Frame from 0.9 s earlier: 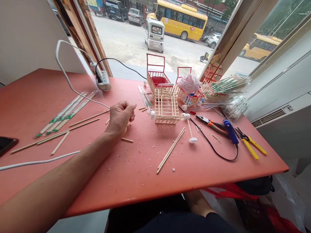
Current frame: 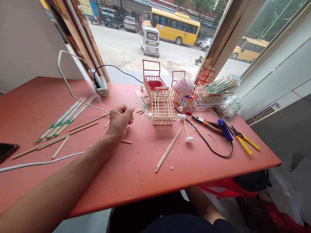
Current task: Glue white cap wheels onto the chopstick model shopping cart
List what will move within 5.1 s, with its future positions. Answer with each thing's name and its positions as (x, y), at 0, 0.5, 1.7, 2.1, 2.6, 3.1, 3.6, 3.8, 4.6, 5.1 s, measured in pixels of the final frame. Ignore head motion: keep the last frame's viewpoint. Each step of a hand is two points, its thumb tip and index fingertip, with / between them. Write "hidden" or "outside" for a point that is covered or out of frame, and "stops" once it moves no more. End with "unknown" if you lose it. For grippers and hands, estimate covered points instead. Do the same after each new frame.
pair of wooden chopsticks: (169, 149) (169, 149) (169, 149) (169, 149) (169, 149) (169, 149) (163, 155) (162, 155) (153, 154) (117, 136)
left hand: (135, 109)/(126, 115) (136, 110)/(129, 117) (138, 111)/(130, 117) (138, 110)/(129, 116) (138, 111)/(129, 116) (135, 110)/(127, 114) (135, 108)/(127, 112) (135, 108)/(127, 112) (170, 129)/(158, 133) (125, 109)/(119, 116)

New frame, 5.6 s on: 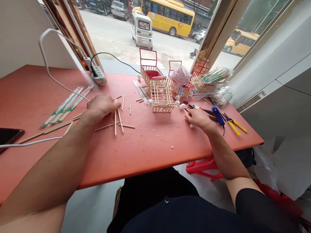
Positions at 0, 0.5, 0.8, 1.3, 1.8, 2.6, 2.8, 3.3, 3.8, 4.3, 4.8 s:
unpainted chopstick model shopping cart: (161, 96) (161, 96) (161, 96) (161, 96) (162, 95) (158, 106) (158, 110) (158, 119) (160, 120) (160, 121) (162, 123)
left hand: (124, 105)/(111, 102) (133, 91)/(134, 88) (146, 90)/(147, 82) (148, 90)/(150, 83) (147, 91)/(148, 83) (149, 129)/(148, 112) (158, 142)/(157, 121) (174, 153)/(174, 133) (184, 155)/(180, 129) (187, 160)/(184, 135) (143, 127)/(143, 119)
right hand: (186, 115)/(188, 119) (183, 109)/(184, 115) (168, 120)/(166, 116) (167, 111)/(166, 109) (173, 110)/(171, 109) (180, 88)/(176, 102) (176, 87)/(173, 104) (165, 84)/(164, 103) (160, 82)/(158, 100) (158, 82)/(158, 100) (181, 100)/(176, 101)

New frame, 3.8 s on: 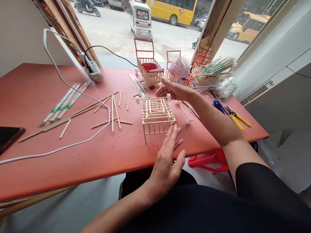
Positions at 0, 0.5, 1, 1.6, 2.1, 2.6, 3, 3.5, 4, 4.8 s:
stick axle with white cap wheels: (184, 111) (184, 111) (184, 111) (184, 111) (184, 111) (187, 110) (195, 102) (160, 111) (160, 108) (161, 106)
left hand: (182, 150)/(178, 124) (186, 155)/(181, 130) (137, 122)/(138, 114) (150, 123)/(151, 110) (152, 119)/(152, 106) (144, 116)/(147, 110) (143, 114)/(146, 106) (137, 115)/(136, 96) (150, 111)/(153, 101) (152, 105)/(154, 109)
right hand: (157, 74)/(156, 94) (155, 75)/(156, 95) (178, 93)/(174, 94) (165, 127)/(163, 111) (169, 120)/(165, 105) (186, 116)/(189, 115) (197, 109)/(195, 110) (173, 105)/(172, 109) (172, 105)/(167, 101) (169, 104)/(168, 105)

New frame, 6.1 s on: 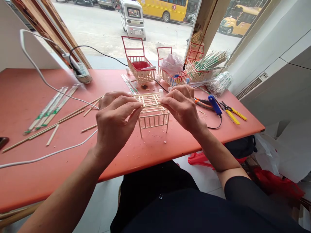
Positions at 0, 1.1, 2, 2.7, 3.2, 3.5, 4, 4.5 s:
stick axle with white cap wheels: (151, 106) (151, 105) (152, 105) (156, 133) (155, 137) (153, 136) (155, 136) (155, 116)
blue hot glue gun: (214, 105) (214, 105) (214, 105) (214, 105) (210, 104) (215, 101) (235, 97) (223, 100)
left hand: (142, 106)/(145, 110) (140, 105)/(144, 108) (140, 105)/(144, 107) (137, 134)/(143, 134) (137, 143)/(142, 140) (136, 142)/(139, 138) (168, 147)/(166, 136) (133, 119)/(136, 121)
right hand: (162, 100)/(159, 104) (162, 101)/(160, 104) (163, 102)/(159, 103) (167, 146)/(167, 133) (207, 106)/(214, 105) (214, 104)/(215, 103) (236, 99)/(224, 104) (218, 108)/(212, 106)

